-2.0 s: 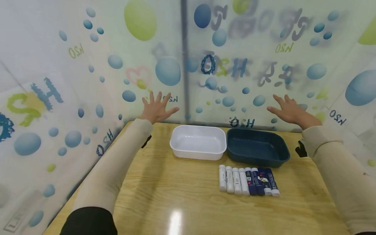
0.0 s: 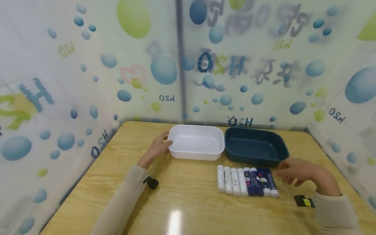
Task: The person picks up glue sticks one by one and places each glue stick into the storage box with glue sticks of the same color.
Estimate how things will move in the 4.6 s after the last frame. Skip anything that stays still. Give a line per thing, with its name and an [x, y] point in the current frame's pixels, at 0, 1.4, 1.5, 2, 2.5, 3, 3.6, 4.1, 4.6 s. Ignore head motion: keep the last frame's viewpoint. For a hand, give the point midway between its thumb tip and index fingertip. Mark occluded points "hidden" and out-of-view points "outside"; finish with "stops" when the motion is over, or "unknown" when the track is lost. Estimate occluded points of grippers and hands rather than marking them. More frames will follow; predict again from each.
dark blue glue stick with white base: [271, 183] [275, 182] [276, 182] [283, 183] [282, 176] [275, 156] [281, 142] [281, 132] [278, 129]
right hand: [272, 174] [270, 181] [271, 180] [277, 181] [277, 174] [271, 156] [276, 136] [274, 126] [272, 123]

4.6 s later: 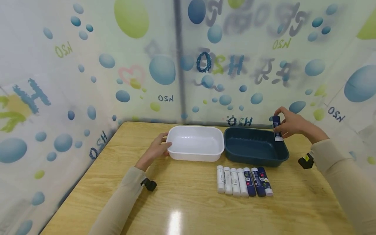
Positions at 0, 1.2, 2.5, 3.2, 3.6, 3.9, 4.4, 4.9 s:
dark blue glue stick with white base: [277, 129] [274, 140] [274, 151] stops
right hand: [271, 122] [267, 133] [266, 142] [267, 145] [266, 143] [265, 137] [262, 139] [262, 149]

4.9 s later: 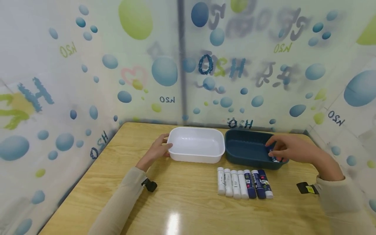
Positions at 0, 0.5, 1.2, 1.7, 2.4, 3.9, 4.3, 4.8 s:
dark blue glue stick with white base: [266, 184] [266, 184] [266, 184] [266, 184] [268, 185] [273, 186] stops
right hand: [263, 151] [263, 168] [259, 176] [258, 177] [259, 179] [261, 182] stops

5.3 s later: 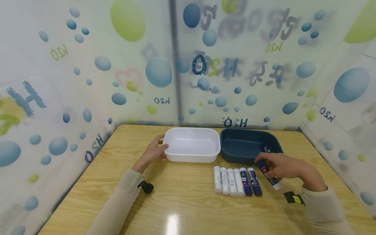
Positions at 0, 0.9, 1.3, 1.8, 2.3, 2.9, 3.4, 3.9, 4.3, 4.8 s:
dark blue glue stick with white base: [269, 175] [268, 165] [269, 153] [268, 138] [266, 131] [263, 128] [262, 139] [261, 145] [262, 147] [263, 150]
right hand: [257, 171] [257, 160] [258, 148] [258, 133] [257, 125] [257, 122] [256, 131] [254, 135] [255, 138] [257, 139]

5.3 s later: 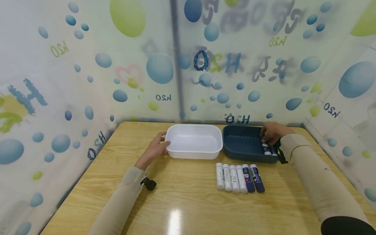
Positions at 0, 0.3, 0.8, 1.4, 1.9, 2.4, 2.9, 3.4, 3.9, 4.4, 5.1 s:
right hand: [259, 139] [260, 139] [260, 139] [259, 132] [253, 137] [249, 150] [250, 162] [251, 170] [250, 171] [249, 173] [248, 173]

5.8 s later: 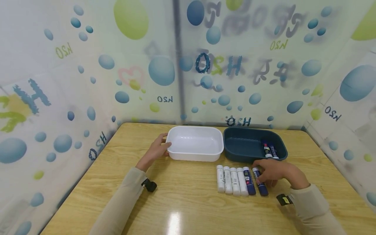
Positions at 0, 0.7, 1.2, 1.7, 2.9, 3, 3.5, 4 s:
dark blue glue stick with white base: [260, 181] [263, 182] [265, 183] [267, 180] [260, 172] [260, 170] [256, 167] [256, 159]
right hand: [251, 177] [253, 178] [255, 180] [256, 177] [248, 167] [248, 165] [245, 161] [246, 154]

